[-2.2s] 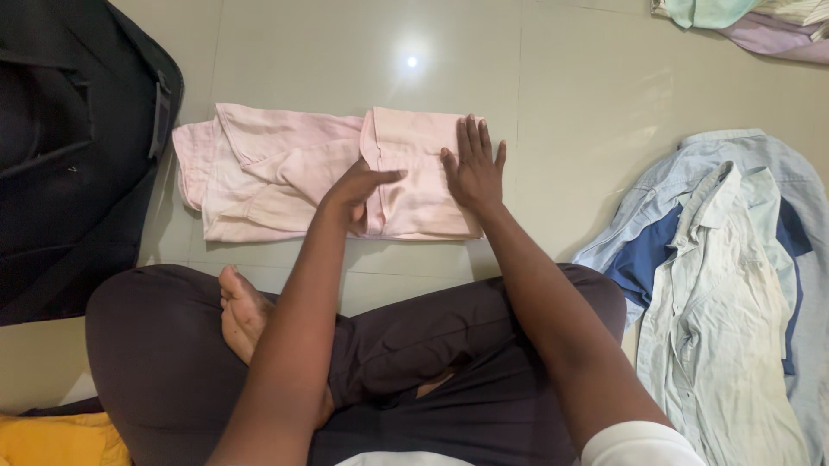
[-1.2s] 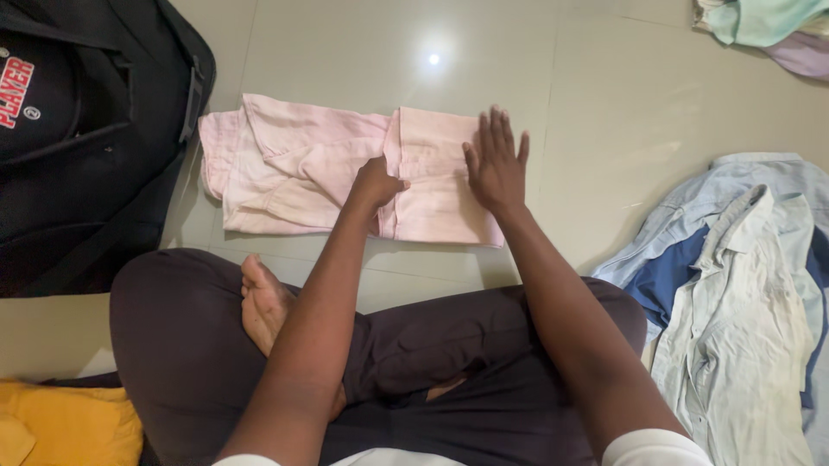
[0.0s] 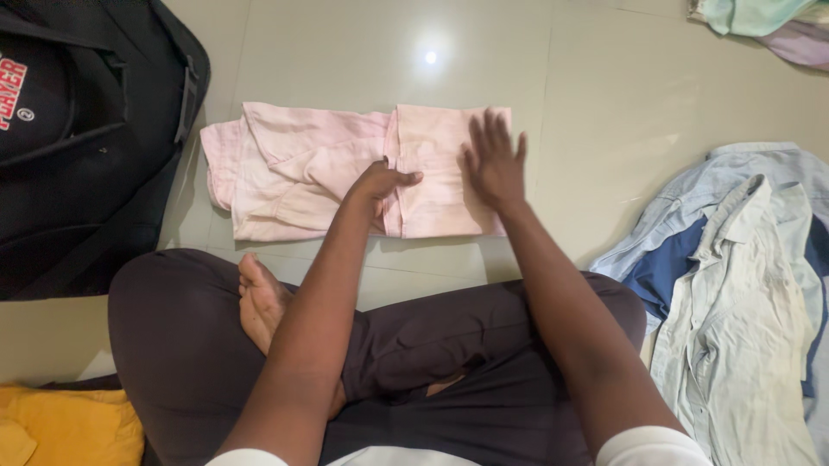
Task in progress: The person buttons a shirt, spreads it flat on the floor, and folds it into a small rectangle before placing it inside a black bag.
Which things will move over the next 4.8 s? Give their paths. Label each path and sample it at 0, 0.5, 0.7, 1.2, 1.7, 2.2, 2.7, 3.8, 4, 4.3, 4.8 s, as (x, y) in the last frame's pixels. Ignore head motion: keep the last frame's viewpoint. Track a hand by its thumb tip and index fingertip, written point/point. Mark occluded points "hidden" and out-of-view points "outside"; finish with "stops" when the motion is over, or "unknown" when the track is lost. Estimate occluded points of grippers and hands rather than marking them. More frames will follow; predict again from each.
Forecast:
pink button-up shirt: (363, 172) (359, 170) (360, 173) (355, 177) (357, 176) (360, 175) (381, 171) (436, 158) stops
left hand: (419, 176)/(417, 168) (408, 152)/(394, 142) (396, 148)/(384, 144) (401, 151)/(381, 141) (392, 156)/(393, 148) (414, 175)/(405, 145) (439, 185)/(413, 146) (386, 145)/(426, 136) (401, 157)/(427, 146) (392, 159)/(418, 147) (399, 152)/(384, 132)
right hand: (464, 145)/(476, 115) (460, 153)/(466, 122) (462, 148)/(467, 131) (426, 181)/(422, 169) (424, 165)/(424, 153) (514, 141)/(519, 147) (508, 160)/(514, 156) (485, 134)/(486, 128) (467, 147)/(475, 122) (471, 149)/(476, 118) (459, 156)/(467, 128)

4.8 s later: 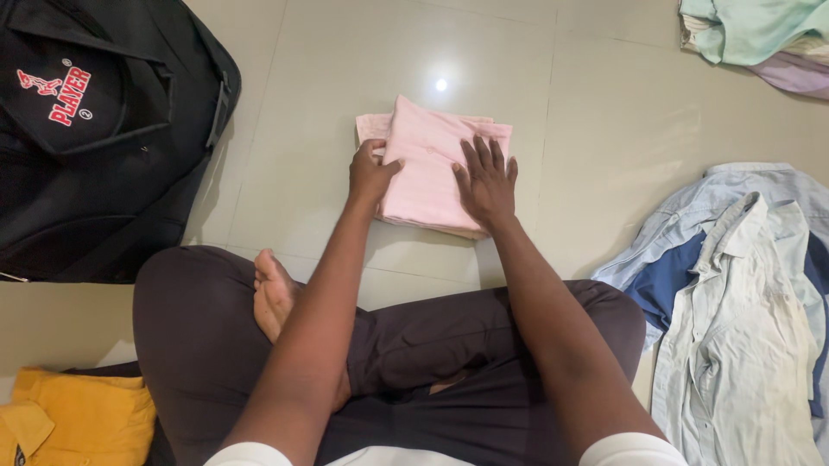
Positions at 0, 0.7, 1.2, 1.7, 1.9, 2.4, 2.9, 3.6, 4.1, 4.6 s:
pink button-up shirt: (438, 166) (445, 164) (446, 187) (441, 182) (441, 189) (440, 196) (439, 205) (444, 216) stops
left hand: (402, 163)/(389, 144) (412, 154)/(405, 138) (369, 135)/(409, 133) (399, 157)/(375, 154) (398, 171)/(373, 161) (390, 197)/(380, 204) (388, 224)/(377, 215) (395, 176)/(377, 173) (398, 157)/(379, 159) (388, 158)/(375, 162)
right hand: (459, 167)/(466, 144) (475, 150)/(474, 142) (417, 262)/(401, 223) (472, 215)/(488, 194) (481, 220)/(498, 207) (496, 210)/(502, 207) (487, 235)/(487, 230) (507, 185)/(521, 185) (503, 177)/(513, 171) (494, 225)/(492, 213)

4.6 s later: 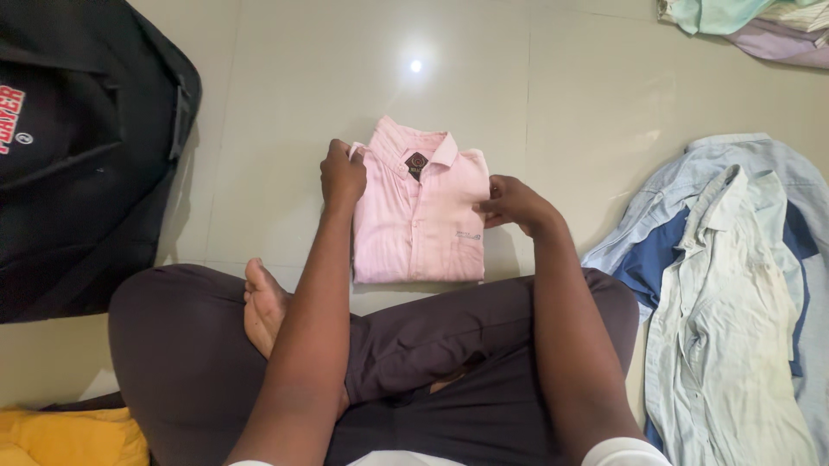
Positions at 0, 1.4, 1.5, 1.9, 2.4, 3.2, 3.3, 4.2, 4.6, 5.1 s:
pink button-up shirt: (418, 207) (420, 206) (419, 206) (418, 212) (416, 214) (418, 212) (418, 213) (415, 215) (419, 216) (416, 181)
left hand: (361, 149)/(348, 154) (388, 145)/(373, 154) (381, 146)/(369, 147) (391, 140)/(387, 135) (381, 138)/(381, 138) (380, 146)/(383, 129) (387, 150)/(394, 139) (379, 173)/(347, 152) (411, 203)/(378, 166) (417, 166)/(366, 131)
right hand: (474, 210)/(472, 198) (460, 165)/(452, 140) (452, 165)/(450, 133) (446, 163)/(444, 148) (463, 139)/(460, 140) (459, 150)/(456, 133) (455, 156)/(443, 142) (456, 188)/(464, 182) (438, 198)/(457, 180) (423, 168)/(458, 132)

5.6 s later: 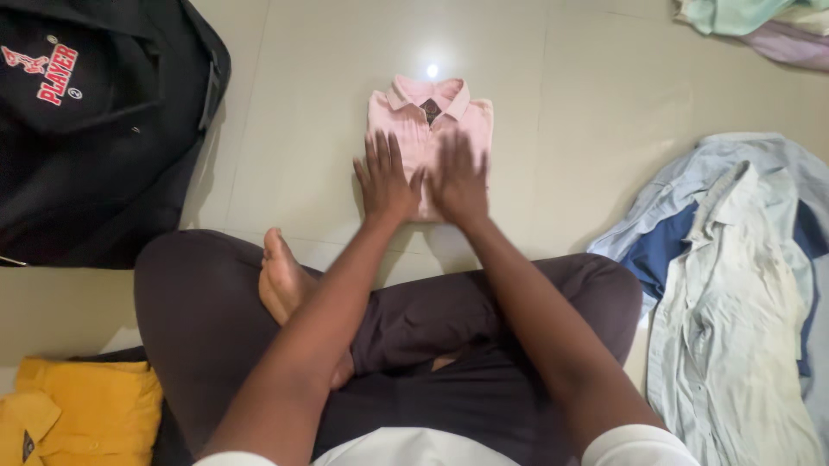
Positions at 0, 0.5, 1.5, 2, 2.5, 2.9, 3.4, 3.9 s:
pink button-up shirt: (429, 151) (432, 167) (432, 168) (442, 161) (452, 169) (461, 167) (467, 164) (599, 121)
black duffel bag: (100, 127) (100, 127) (100, 127) (100, 127) (100, 127) (135, 100) (261, 78) (428, 128)
left hand: (420, 171)/(389, 137) (421, 199)/(419, 199) (405, 204)/(385, 184) (460, 240)/(455, 203) (2, 169)/outside (49, 128)/(27, 137) (269, 82)/(264, 99) (378, 136)/(352, 135)
right hand: (431, 172)/(450, 140) (430, 217)/(436, 215) (471, 177)/(488, 165) (448, 184)/(454, 166) (458, 180)/(465, 171) (460, 179)/(468, 171) (474, 172)/(485, 170) (605, 148)/(619, 145)

